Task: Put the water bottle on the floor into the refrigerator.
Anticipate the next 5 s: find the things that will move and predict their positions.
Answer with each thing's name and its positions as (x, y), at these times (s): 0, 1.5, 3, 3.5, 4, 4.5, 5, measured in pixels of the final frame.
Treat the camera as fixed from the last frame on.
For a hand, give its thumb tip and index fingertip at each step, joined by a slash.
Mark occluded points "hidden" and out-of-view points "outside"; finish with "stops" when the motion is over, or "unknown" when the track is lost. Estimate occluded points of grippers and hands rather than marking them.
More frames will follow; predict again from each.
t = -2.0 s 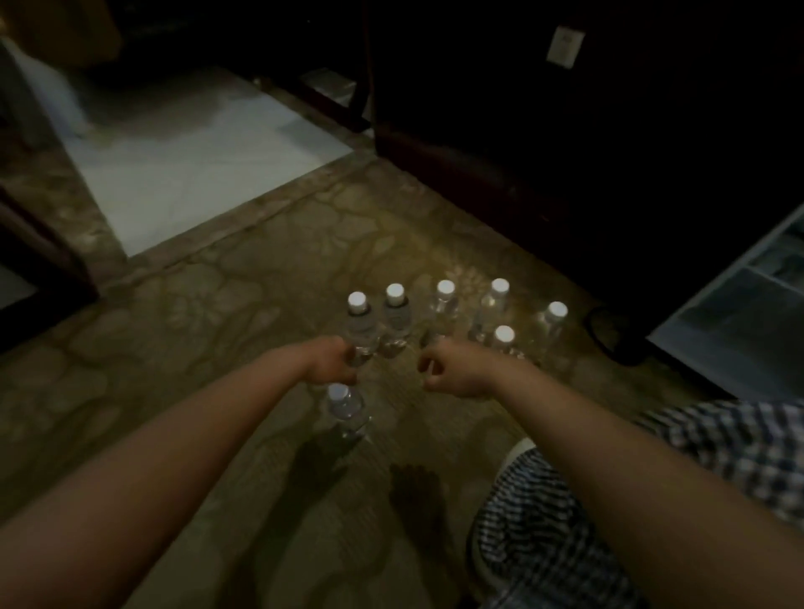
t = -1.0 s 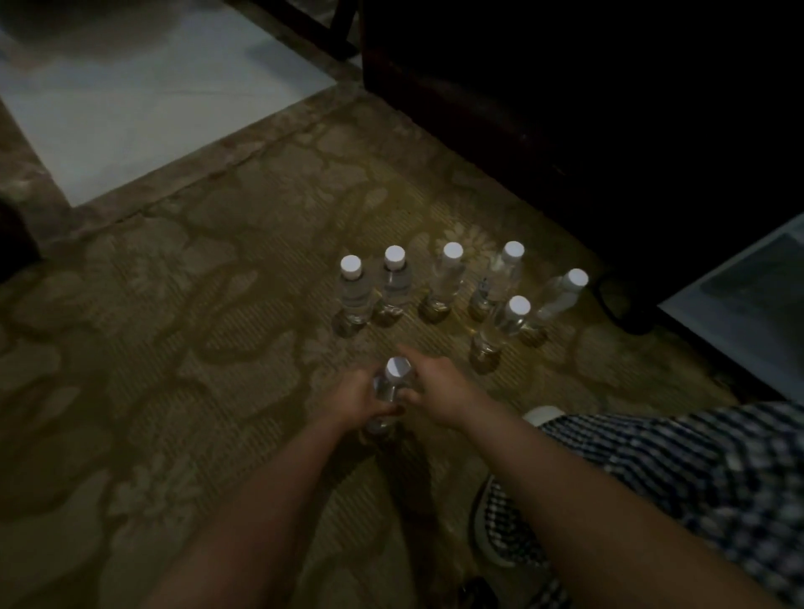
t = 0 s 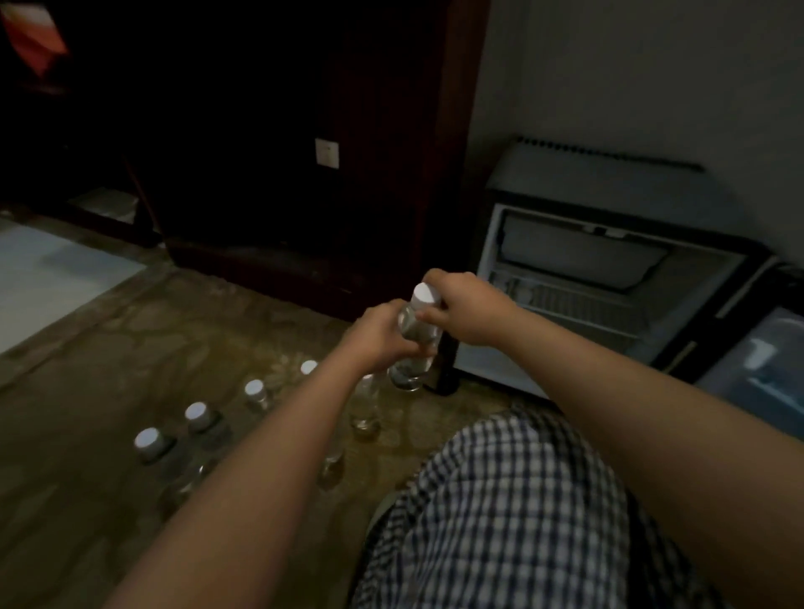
clear water bottle with white cap: (416, 339) (547, 340) (548, 327) (547, 316) (546, 305) stops
left hand: (434, 352)/(421, 319) (552, 354)/(549, 329) (532, 352)/(527, 346) unknown
right hand: (411, 308)/(421, 296) (543, 325)/(545, 320) (544, 325)/(555, 319) unknown

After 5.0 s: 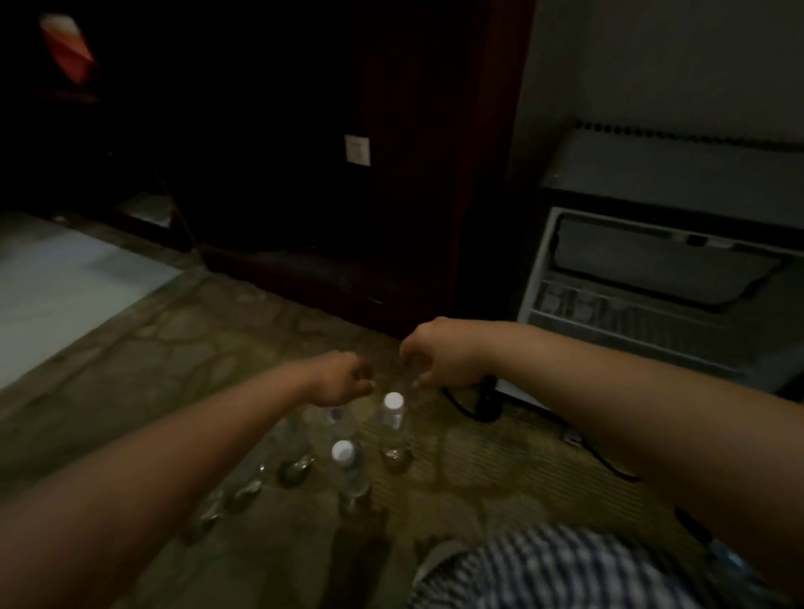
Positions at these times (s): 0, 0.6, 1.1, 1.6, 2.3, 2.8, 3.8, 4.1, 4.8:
clear water bottle with white cap: (350, 475) (350, 475) (342, 474) (341, 488) (457, 395) (626, 376) (614, 388) (608, 376) (610, 340)
left hand: (377, 382)/(374, 376) (325, 483)/(328, 458) (344, 500)/(334, 447) (360, 507)/(346, 463) (483, 403)/(470, 367) (655, 388)/(633, 349) (626, 400)/(617, 377) (613, 391)/(596, 377) (601, 370)/(584, 356)
right hand: (411, 381)/(399, 361) (342, 458)/(340, 444) (334, 463)/(335, 451) (326, 465)/(328, 453) (444, 354)/(455, 341) (627, 335)/(648, 320) (609, 371)/(614, 375) (599, 362)/(604, 359) (610, 335)/(627, 326)

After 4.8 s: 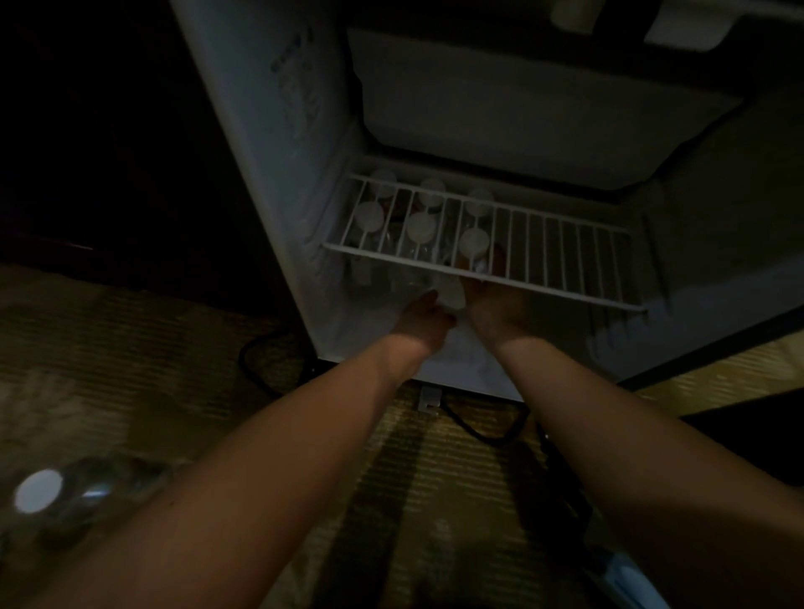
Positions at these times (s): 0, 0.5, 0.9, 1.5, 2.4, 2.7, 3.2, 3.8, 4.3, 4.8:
left hand: (454, 317)/(435, 291) (441, 347)/(428, 339) (343, 385)/(339, 392) outside outside outside outside outside unknown
right hand: (464, 262)/(491, 240) (442, 299)/(477, 278) (403, 358)/(415, 352) outside outside outside outside unknown

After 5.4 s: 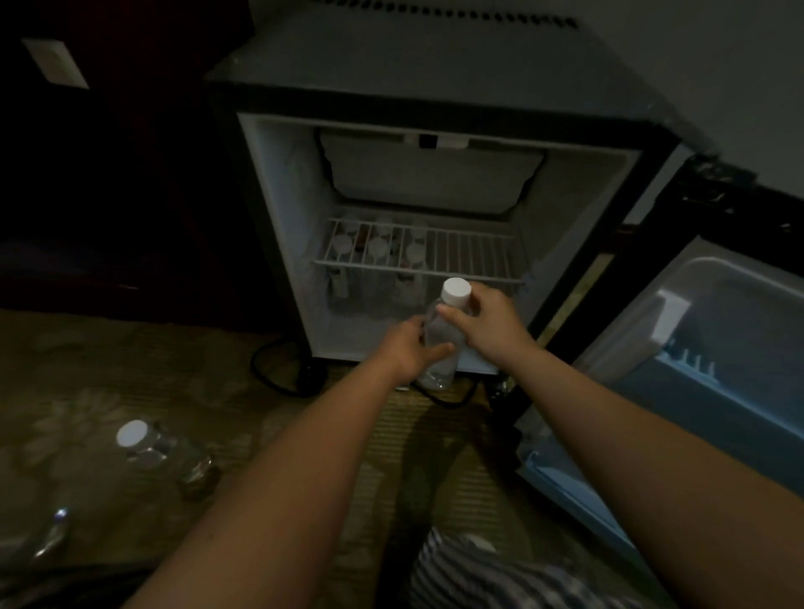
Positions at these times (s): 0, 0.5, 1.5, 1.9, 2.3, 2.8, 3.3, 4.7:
clear water bottle with white cap: (443, 337) (445, 318) (448, 265) (447, 259) stops
left hand: (454, 346)/(440, 329) (438, 318)/(441, 319) (443, 296)/(441, 292) unknown
right hand: (433, 306)/(442, 298) (444, 305)/(452, 298) (448, 277)/(454, 274) unknown

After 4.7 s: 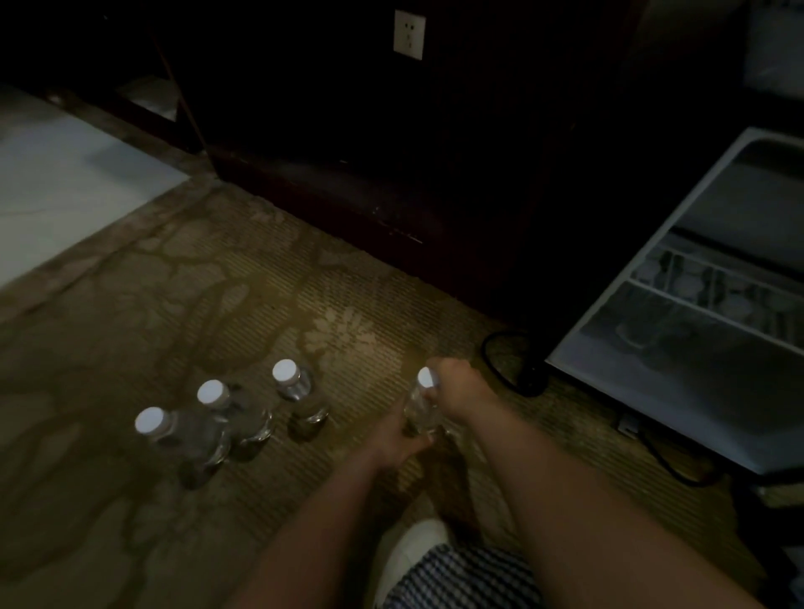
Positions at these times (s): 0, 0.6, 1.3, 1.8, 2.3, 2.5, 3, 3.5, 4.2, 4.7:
clear water bottle with white cap: (422, 406) (474, 396) outside outside outside outside outside outside outside outside
left hand: (435, 437)/(422, 391) (492, 410)/(465, 363) outside outside outside/(776, 392) (788, 426)/(750, 401) (718, 389)/(705, 378) (735, 376)/(711, 359) (724, 394)/(700, 406) (798, 350)/(730, 345)
right hand: (421, 390)/(425, 375) (457, 348)/(463, 341) outside outside outside (774, 381)/(778, 395) (761, 366)/(761, 370) (750, 347)/(758, 349) (756, 390)/(747, 386) outside

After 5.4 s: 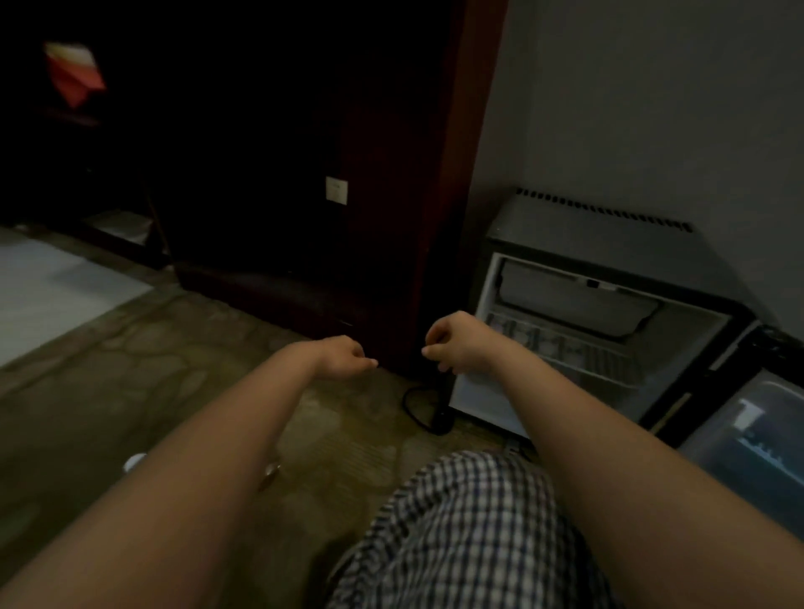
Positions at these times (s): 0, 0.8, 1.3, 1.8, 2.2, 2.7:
clear water bottle with white cap: (260, 447) (260, 447) (255, 444) (273, 462) (271, 461) (333, 405)
left hand: (378, 359)/(364, 356) (235, 463)/(237, 459) (258, 461)/(241, 425) (272, 479)/(261, 452) (285, 461)/(269, 433) (344, 409)/(334, 391)
right hand: (422, 348)/(423, 344) (278, 447)/(276, 433) (241, 444)/(243, 409) (266, 442)/(267, 422) (253, 418)/(261, 409) (309, 359)/(321, 353)

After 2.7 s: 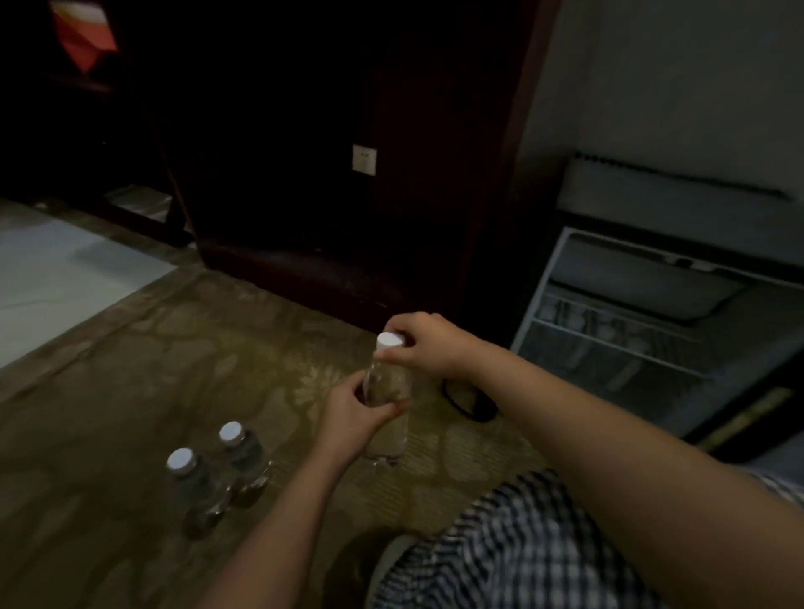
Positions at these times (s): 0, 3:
clear water bottle with white cap: (388, 399) (643, 394)
left hand: (406, 407)/(394, 388) (622, 380)/(601, 378)
right hand: (369, 353)/(378, 345) (651, 376)/(656, 380)

